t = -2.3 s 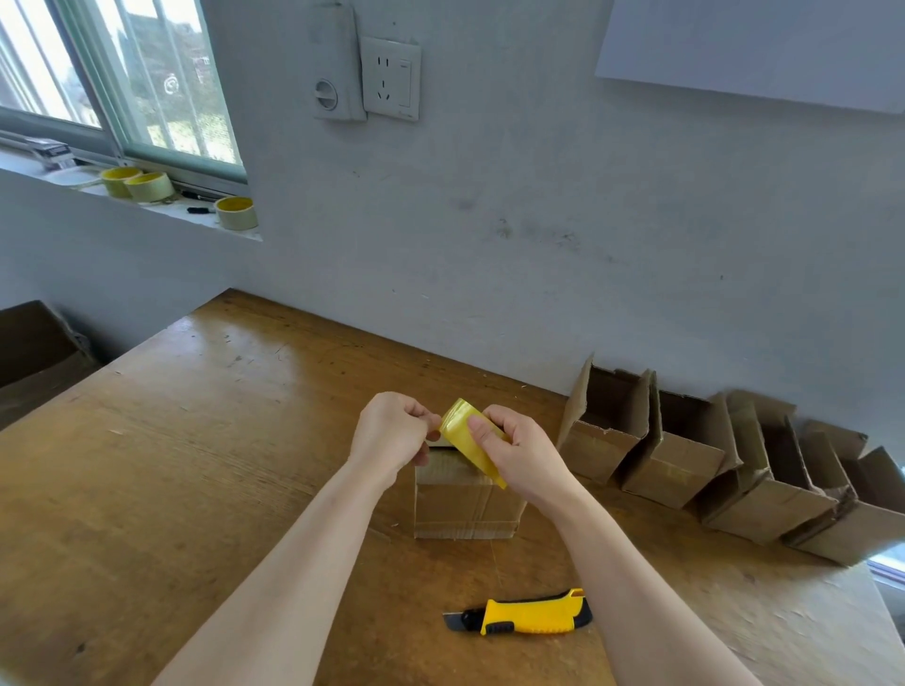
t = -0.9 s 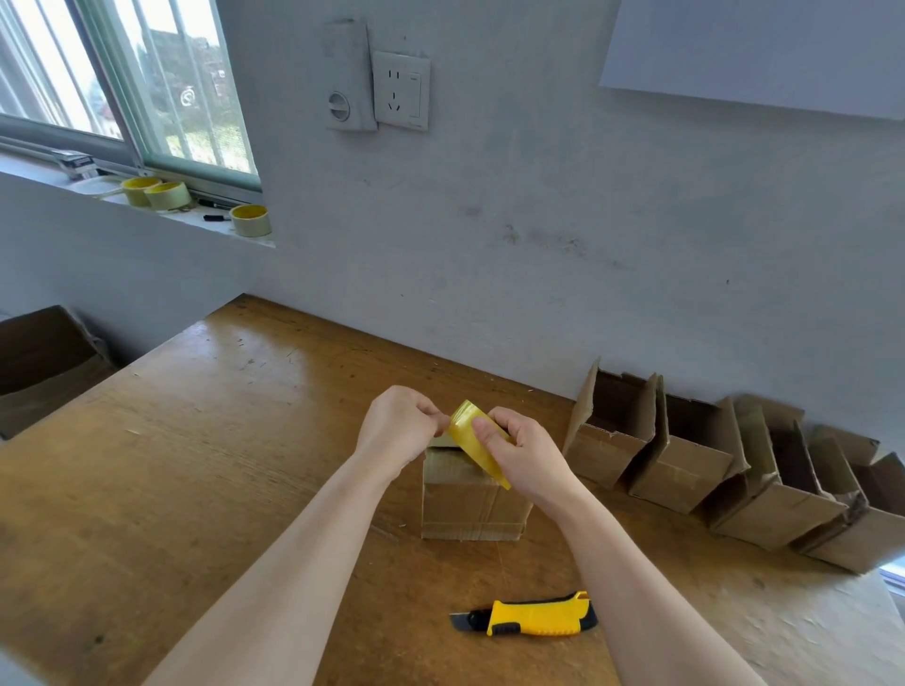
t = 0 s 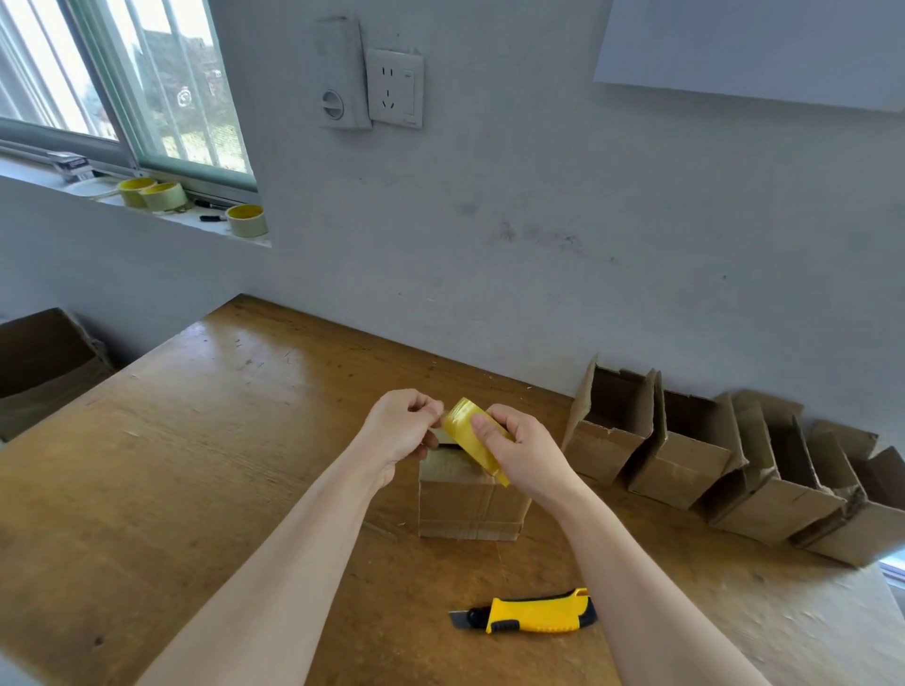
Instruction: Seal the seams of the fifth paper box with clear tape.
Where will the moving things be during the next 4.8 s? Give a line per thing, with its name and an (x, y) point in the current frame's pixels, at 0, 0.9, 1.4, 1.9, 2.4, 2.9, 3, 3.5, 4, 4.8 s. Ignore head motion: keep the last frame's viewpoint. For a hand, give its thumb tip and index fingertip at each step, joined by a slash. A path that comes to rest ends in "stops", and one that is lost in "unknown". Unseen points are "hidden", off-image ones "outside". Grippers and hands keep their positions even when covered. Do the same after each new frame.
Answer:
yellowish clear tape roll: (475, 440) (480, 442) (489, 429) (503, 435) (516, 435) (486, 436) stops
left hand: (437, 401)/(442, 410) (440, 396)/(453, 400) (430, 423)/(438, 421) (431, 424)/(443, 423) (419, 423)/(432, 423) (398, 454)/(401, 450) (401, 456)/(401, 453) (407, 468)/(412, 464) (394, 455)/(393, 444) (408, 437)/(416, 456)
right hand: (471, 412)/(475, 441) (476, 398)/(488, 433) (468, 396)/(482, 404) (493, 390)/(517, 428) (487, 390)/(510, 397) (442, 404)/(478, 417) (439, 403)/(472, 411) stops

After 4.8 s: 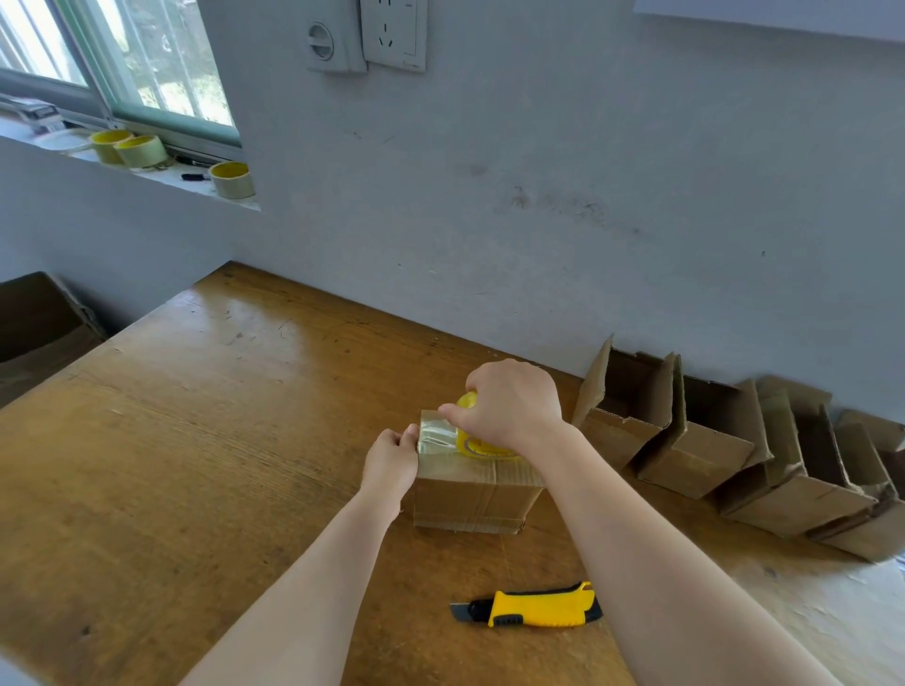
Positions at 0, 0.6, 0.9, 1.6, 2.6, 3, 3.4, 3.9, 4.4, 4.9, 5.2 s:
small brown cardboard box: (475, 475) (486, 478) (494, 477) (502, 481) (507, 476) (511, 476) (511, 474) (515, 479) (479, 469) (440, 462) (441, 459)
yellowish clear tape roll: (488, 429) (497, 430) (508, 429) (544, 441) (616, 469) (623, 498) (614, 511) (610, 518) (555, 528) (492, 525) (511, 549)
left hand: (408, 424)/(416, 443) (418, 412)/(430, 406) (429, 411)/(450, 412) (447, 406)/(459, 408) (453, 404)/(459, 403) (454, 403)/(460, 402) (455, 403)/(461, 402) (486, 410)/(455, 375) (507, 475)/(486, 416) (457, 436)/(440, 399) (457, 435)/(445, 395)
right hand: (438, 394)/(474, 402) (449, 394)/(483, 404) (462, 387)/(495, 404) (511, 383)/(542, 422) (568, 426)/(622, 441) (563, 437)/(621, 463) (562, 449)/(614, 479) (560, 452)/(612, 485) (521, 455)/(560, 489) (480, 490)/(481, 508) (473, 500)/(498, 528)

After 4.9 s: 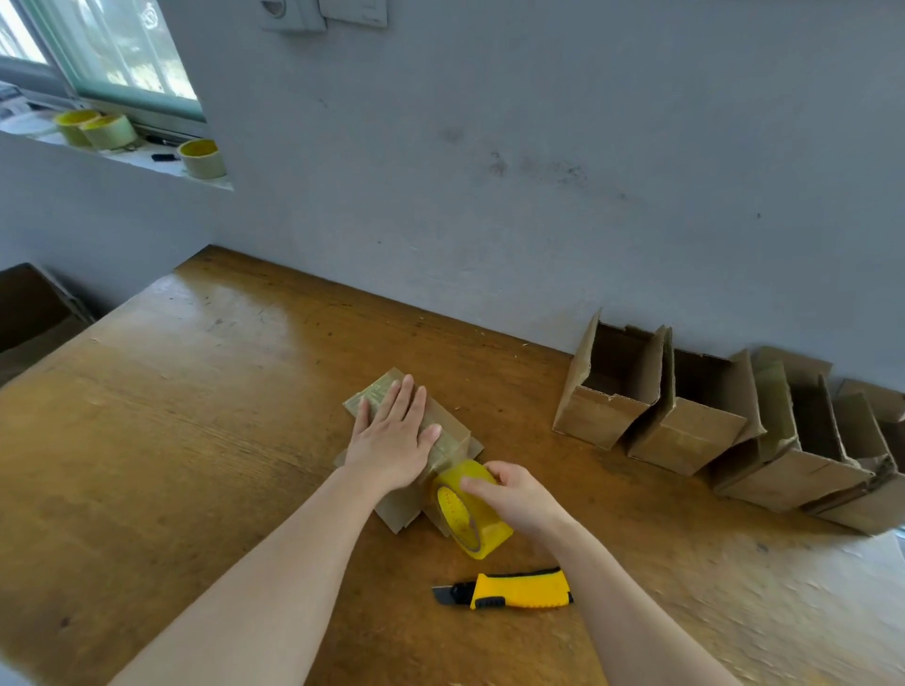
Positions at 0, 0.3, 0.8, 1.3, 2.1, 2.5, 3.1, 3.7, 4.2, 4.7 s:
small brown cardboard box: (416, 447) (416, 443) (412, 437) (410, 419) (418, 414) stops
yellowish clear tape roll: (471, 509) (492, 533) (474, 515) (444, 512) (429, 504) (404, 502) (396, 507) (391, 509) stops
yellow and black utility knife: (512, 590) (512, 590) (512, 590) (512, 590) (512, 590) (504, 559) (478, 481) (496, 497) (487, 556) (487, 556)
left hand: (436, 418)/(420, 381) (437, 418)/(425, 377) (455, 460)/(425, 376) (440, 445)/(413, 394) (416, 474)/(420, 459) (400, 459)/(403, 453) (388, 460)/(395, 454) (393, 458)/(397, 458) (389, 453)/(393, 456) (398, 456)/(401, 461)
right hand: (458, 474)/(460, 492) (453, 483)/(479, 511) (432, 490)/(451, 498) (429, 496)/(429, 492) (469, 573)/(481, 519) (498, 576)/(497, 542) (450, 461)/(462, 484) (458, 482)/(484, 497) (432, 480)/(459, 442) (407, 450)/(412, 407)

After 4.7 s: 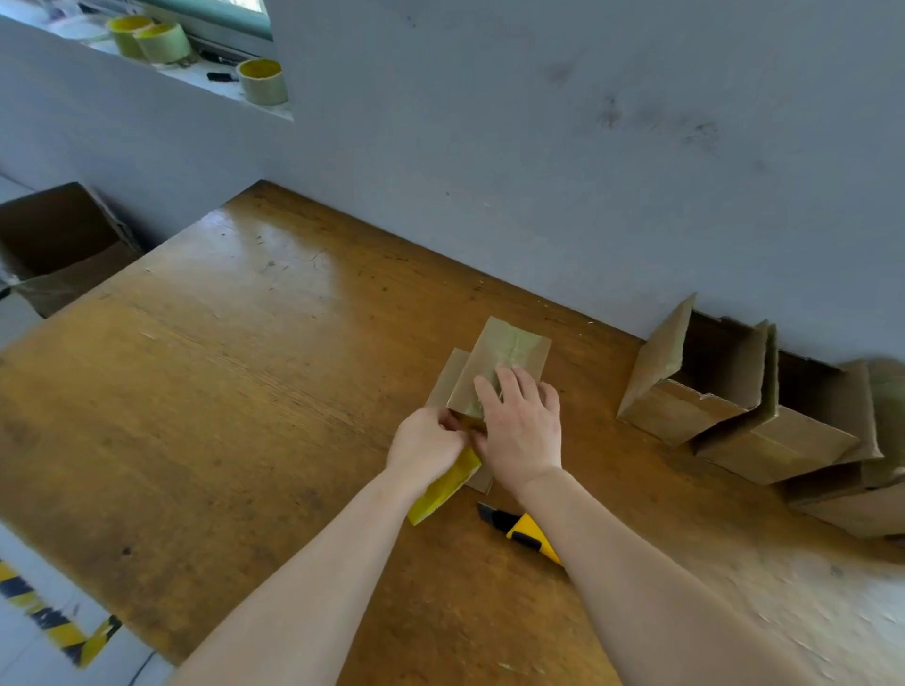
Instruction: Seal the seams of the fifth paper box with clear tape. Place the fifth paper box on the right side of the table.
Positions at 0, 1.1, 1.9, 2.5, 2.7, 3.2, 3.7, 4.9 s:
small brown cardboard box: (495, 386) (487, 419) (495, 413) (492, 411) (495, 391) (487, 392) (501, 428) (615, 327)
yellowish clear tape roll: (443, 484) (395, 511) (404, 510) stops
left hand: (462, 430)/(465, 436) (460, 503)/(442, 516) (472, 446)/(463, 374) (473, 442)/(463, 371) (481, 423)/(447, 354) (447, 411)/(436, 390) (450, 420)/(452, 414) (580, 325)/(580, 292)
right hand: (469, 424)/(477, 379) (497, 453)/(489, 384) (496, 452)/(521, 386) (509, 455)/(516, 385) (521, 439)/(555, 383) (519, 396)/(528, 373) (465, 462)/(478, 428) (669, 356)/(667, 348)

